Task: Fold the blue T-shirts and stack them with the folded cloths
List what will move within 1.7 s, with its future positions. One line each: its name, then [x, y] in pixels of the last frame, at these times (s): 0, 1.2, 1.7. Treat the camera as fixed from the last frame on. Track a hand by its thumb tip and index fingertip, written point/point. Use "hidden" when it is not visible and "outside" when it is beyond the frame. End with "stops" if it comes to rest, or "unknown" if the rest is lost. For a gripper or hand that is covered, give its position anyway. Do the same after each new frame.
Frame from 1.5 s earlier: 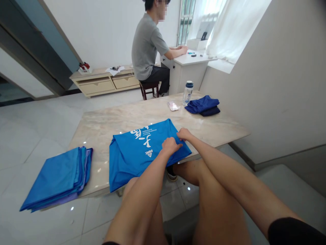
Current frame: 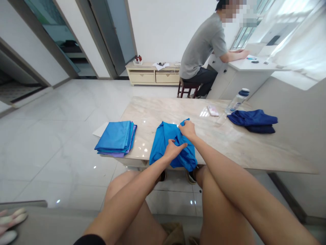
left hand: [185, 144]/[176, 142] [167, 147]/[165, 149] [160, 151]/[157, 153]
right hand: [181, 125]/[181, 127] [171, 125]/[172, 127] [171, 136]/[172, 140]

